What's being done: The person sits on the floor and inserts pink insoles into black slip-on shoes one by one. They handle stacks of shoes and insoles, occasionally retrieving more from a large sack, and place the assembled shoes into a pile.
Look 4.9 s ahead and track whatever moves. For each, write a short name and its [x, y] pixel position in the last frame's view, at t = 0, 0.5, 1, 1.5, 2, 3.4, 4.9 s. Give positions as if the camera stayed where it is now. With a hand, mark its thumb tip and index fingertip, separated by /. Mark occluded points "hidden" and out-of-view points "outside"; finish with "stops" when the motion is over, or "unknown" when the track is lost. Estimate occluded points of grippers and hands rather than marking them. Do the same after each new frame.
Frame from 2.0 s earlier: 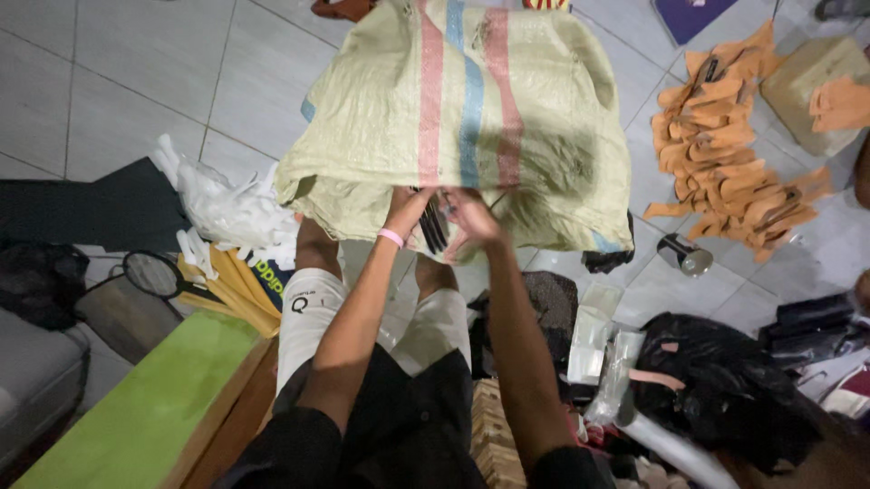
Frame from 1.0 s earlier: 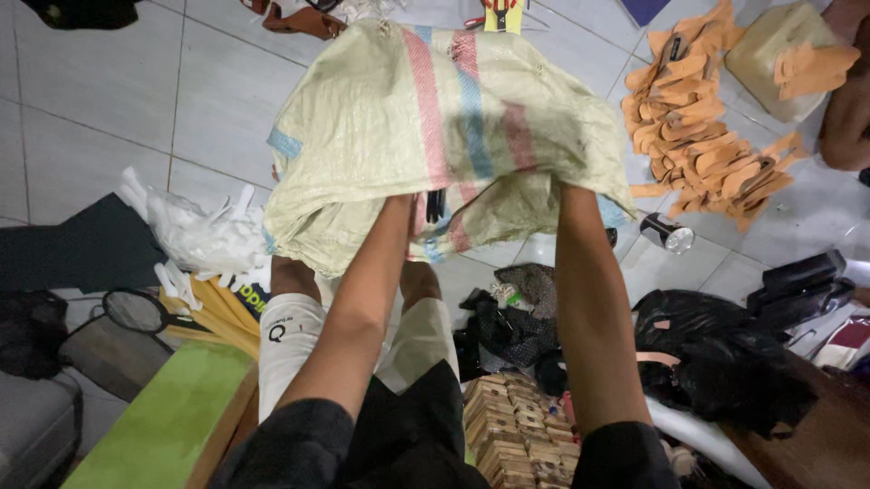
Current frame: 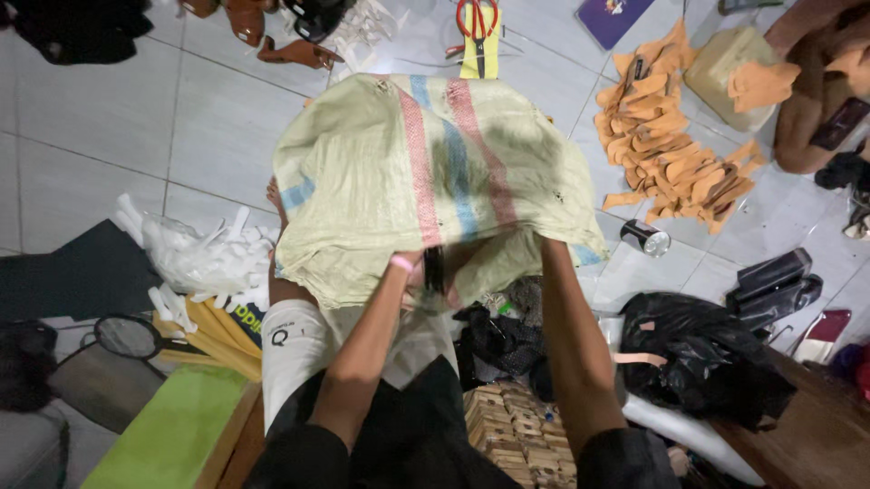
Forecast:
striped woven sack: [438, 183] [248, 173] stops
large stack of black insoles: [435, 268] [402, 365] outside outside outside [175, 117] [188, 129]
pair of black insoles: hidden hidden hidden hidden hidden [132, 118] [83, 108]
left hand: [441, 191]/[398, 167] [379, 431]/[300, 358] outside outside outside [141, 104]/[155, 95] [173, 137]/[183, 126]
right hand: [506, 175]/[533, 144] [424, 379]/[494, 301] outside outside outside [160, 85]/[214, 75] [171, 118]/[212, 93]

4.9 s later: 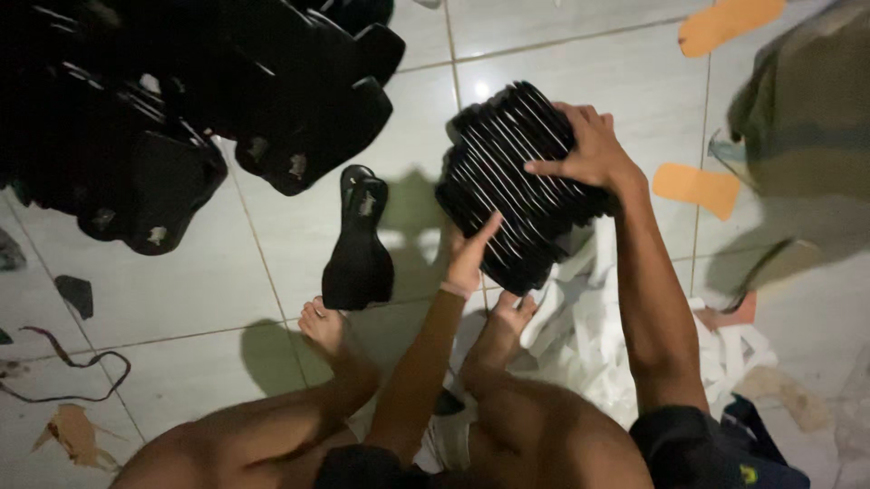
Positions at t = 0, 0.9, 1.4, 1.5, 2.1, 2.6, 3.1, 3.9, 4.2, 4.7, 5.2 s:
large stack of black insoles: [523, 183] [525, 204] [549, 197] [544, 198] [541, 194] [510, 180] stops
pair of black insoles: [357, 242] [357, 242] [357, 242] [357, 242] [357, 242] [357, 242] [357, 242] [377, 249] [368, 244] [359, 240] [371, 249]
black insole with logo: hidden hidden [571, 175] [574, 179] [548, 150] [291, 201] [240, 275] stops
left hand: [501, 212]/[485, 191] [455, 233]/[423, 174] [507, 229]/[520, 143] [511, 229]/[519, 144] [503, 213]/[492, 150] [289, 260]/[248, 204] [343, 275]/[299, 251] [381, 276]/[394, 271] [356, 265]/[353, 246] [368, 284]/[328, 257] [358, 268]/[315, 242]
right hand: [518, 173]/[550, 95] [500, 258]/[492, 214] [563, 235]/[591, 220] [538, 232]/[555, 217] [529, 222]/[560, 206] [547, 218]/[544, 207] [549, 214]/[552, 199] [554, 206]/[550, 206] [552, 210]/[549, 206] stops

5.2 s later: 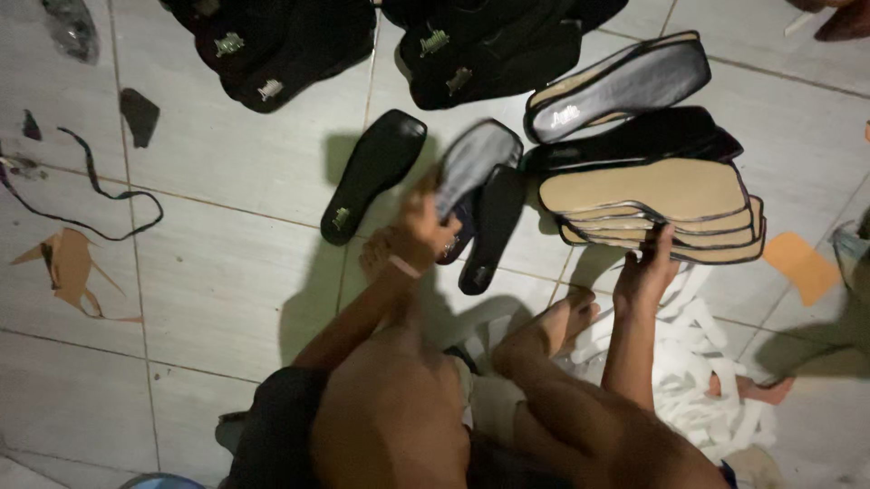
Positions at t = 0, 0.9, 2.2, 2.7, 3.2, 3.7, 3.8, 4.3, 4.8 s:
large stack of black insoles: [646, 190] [672, 196] [656, 177] stops
small stack of black insoles: hidden hidden [571, 200] [542, 199] [531, 193] [647, 201] [615, 204] [523, 222] [494, 222]
left hand: [451, 211]/[428, 166] [592, 252]/[627, 170] [554, 230]/[557, 196] [518, 227]/[507, 194] [512, 229]/[509, 195] [480, 254]/[452, 208] [476, 246]/[448, 202] [398, 205]/[385, 184] [453, 185]/[440, 152]
right hand: [671, 231]/[665, 223] [656, 232]/[663, 223] [577, 238]/[578, 226] [585, 237]/[577, 227] [562, 226]/[556, 211] [647, 238]/[648, 214] [616, 233]/[616, 211] [534, 232]/[537, 206] [531, 244]/[559, 223]

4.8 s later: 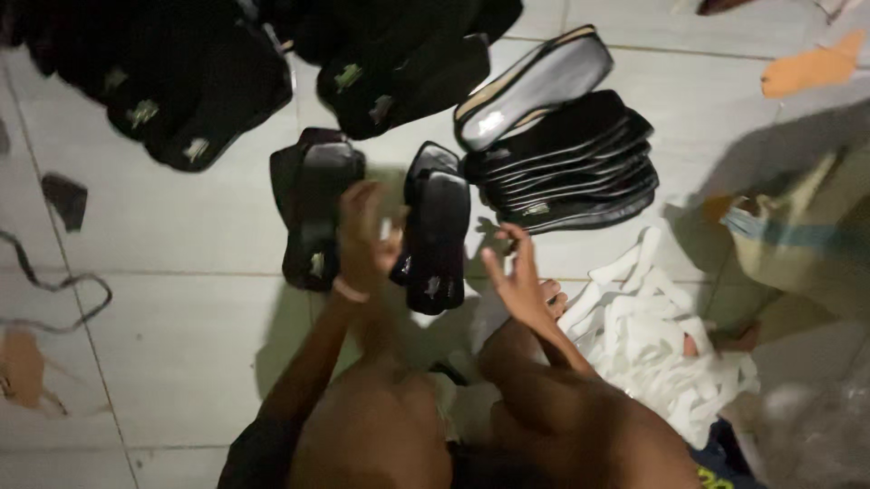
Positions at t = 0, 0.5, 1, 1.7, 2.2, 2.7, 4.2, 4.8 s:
small bunch of black and tan insoles: [533, 88] [552, 76] [519, 55] [540, 70] [608, 154] [458, 179] hidden hidden
black insole with tan underside: hidden hidden hidden hidden hidden [572, 201] [515, 219] [433, 220]
left hand: [398, 208]/[378, 179] [511, 131]/[506, 77] [495, 119]/[470, 72] [506, 132]/[495, 88] [551, 233]/[565, 195] [458, 235]/[439, 212] [316, 234]/[296, 217] [317, 263]/[260, 204]
right hand: [488, 249]/[510, 223] [554, 227]/[581, 230] [569, 235]/[596, 236] [547, 228]/[569, 218] [582, 187]/[543, 179] [556, 222]/[525, 207] [513, 228]/[516, 207] [434, 242]/[448, 205]

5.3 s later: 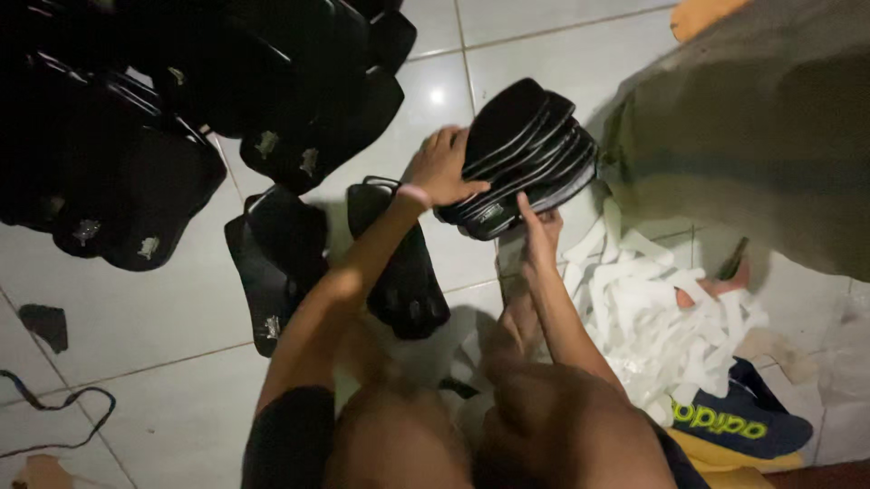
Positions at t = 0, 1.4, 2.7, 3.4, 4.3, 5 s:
large stack of black insoles: [519, 160] [519, 126] [516, 160] [537, 158] [436, 201] [266, 247]
left hand: [489, 181]/[467, 126] [427, 243]/[377, 204] [339, 250]/[246, 252] [306, 286]/[229, 267] [460, 252]/[404, 194] [332, 292]/[292, 239]
right hand: [522, 200]/[535, 193] [509, 136]/[583, 103] [498, 191]/[544, 144] [513, 194]/[565, 142] [480, 214]/[482, 193] [443, 272]/[458, 226]

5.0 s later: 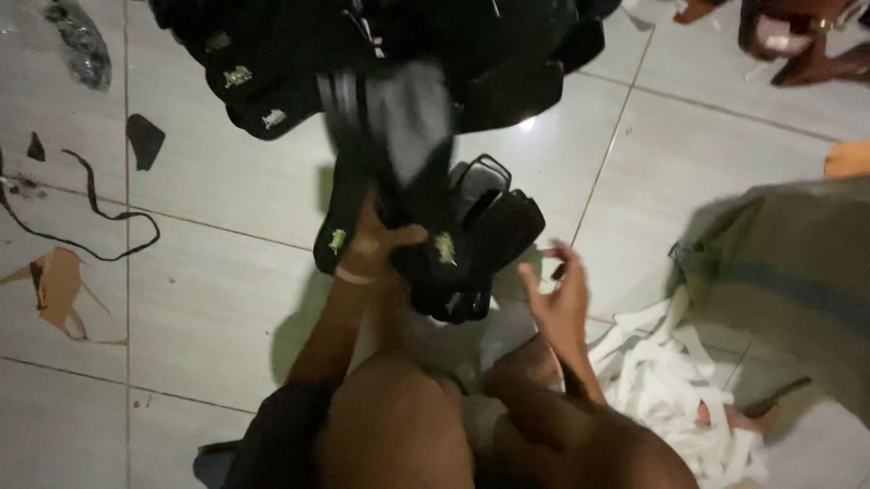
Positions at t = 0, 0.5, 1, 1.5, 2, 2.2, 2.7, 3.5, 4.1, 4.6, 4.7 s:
large stack of black insoles: [401, 163] [500, 176] [477, 175] [249, 169] [425, 170] [397, 152] [447, 168] [490, 140] [399, 157] [299, 181] [426, 203]
black insole with logo: hidden hidden [557, 189] [423, 192] [493, 180] [563, 213] [505, 236] hidden hidden hidden hidden
black insole with logo: hidden hidden hidden hidden hidden hidden hidden [658, 297] [517, 238] [495, 239] [495, 239]
left hand: [426, 234]/[412, 171] [500, 253]/[503, 198] [474, 239]/[480, 201] [309, 235]/[279, 185] [438, 238]/[435, 193] [412, 211]/[431, 180] [441, 221]/[471, 217] [486, 216]/[486, 177] [390, 201]/[380, 176] [336, 258]/[311, 215] [419, 271]/[399, 233]
right hand: [515, 271]/[549, 238] [497, 232]/[513, 195] [519, 215]/[534, 194] [434, 202]/[425, 200] [491, 211]/[494, 189] [560, 235]/[566, 210] [497, 275]/[531, 253] [610, 306]/[611, 295] [514, 255]/[523, 241] [418, 261]/[424, 227] [467, 284]/[465, 250]

